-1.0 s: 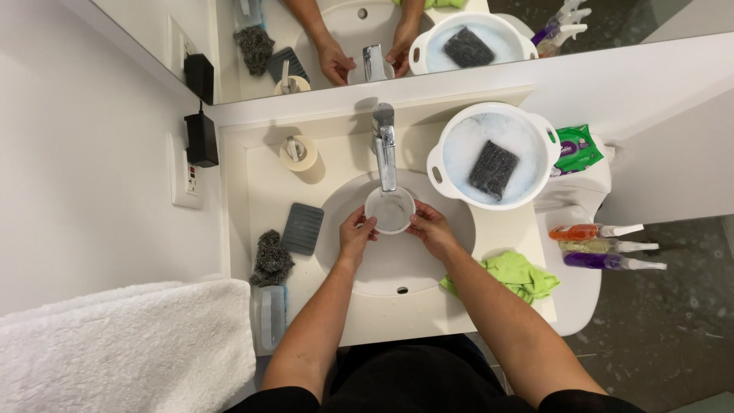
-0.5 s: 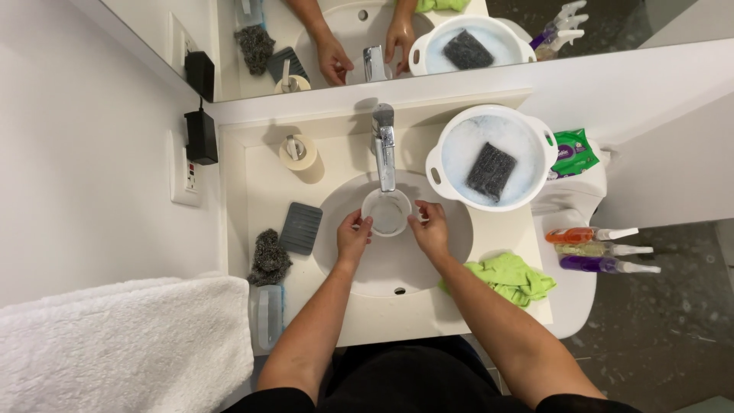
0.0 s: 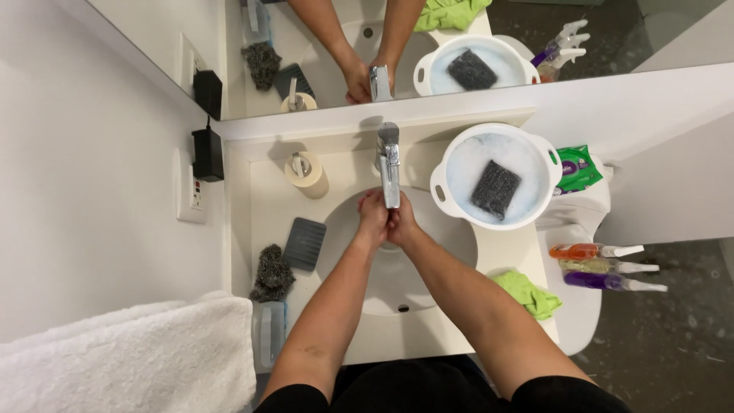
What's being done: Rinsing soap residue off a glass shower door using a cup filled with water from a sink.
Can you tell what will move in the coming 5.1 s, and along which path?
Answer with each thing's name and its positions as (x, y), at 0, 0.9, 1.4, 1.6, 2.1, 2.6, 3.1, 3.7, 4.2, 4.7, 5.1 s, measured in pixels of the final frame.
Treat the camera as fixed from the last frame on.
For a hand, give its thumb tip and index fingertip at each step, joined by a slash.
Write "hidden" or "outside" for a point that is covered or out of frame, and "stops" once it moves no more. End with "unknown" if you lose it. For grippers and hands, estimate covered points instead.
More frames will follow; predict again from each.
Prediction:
left hand: (387, 192)/(395, 199) (389, 204)/(386, 204) (392, 203)/(386, 206) (392, 205)/(387, 208) (381, 205)/(383, 212) (379, 220)/(369, 211) (361, 210)/(371, 212) (370, 208)/(373, 206) (377, 202)/(381, 200) (375, 193)/(383, 196) (375, 195)/(385, 194)
right hand: (387, 190)/(368, 195) (389, 199)/(366, 208) (392, 204)/(370, 210) (384, 205)/(364, 217) (378, 204)/(366, 214) (385, 199)/(373, 194) (371, 213)/(366, 206) (382, 204)/(375, 197) (393, 197)/(384, 190) stops

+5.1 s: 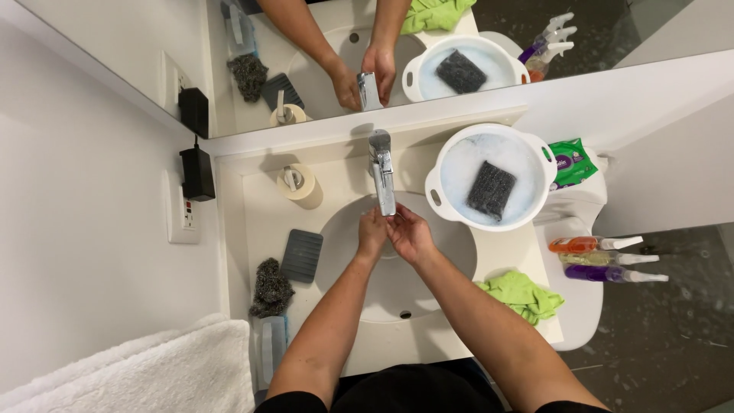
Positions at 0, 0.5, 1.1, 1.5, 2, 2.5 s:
left hand: (383, 207)/(393, 207) (393, 205)/(395, 204) (402, 197)/(400, 205) (393, 193)/(393, 202) (400, 201)/(402, 204) (373, 212)/(363, 204)
right hand: (403, 207)/(392, 202) (397, 207)/(395, 201) (402, 196)/(384, 201) (391, 196)/(373, 204) (399, 199)/(386, 203) (389, 203)/(383, 200)

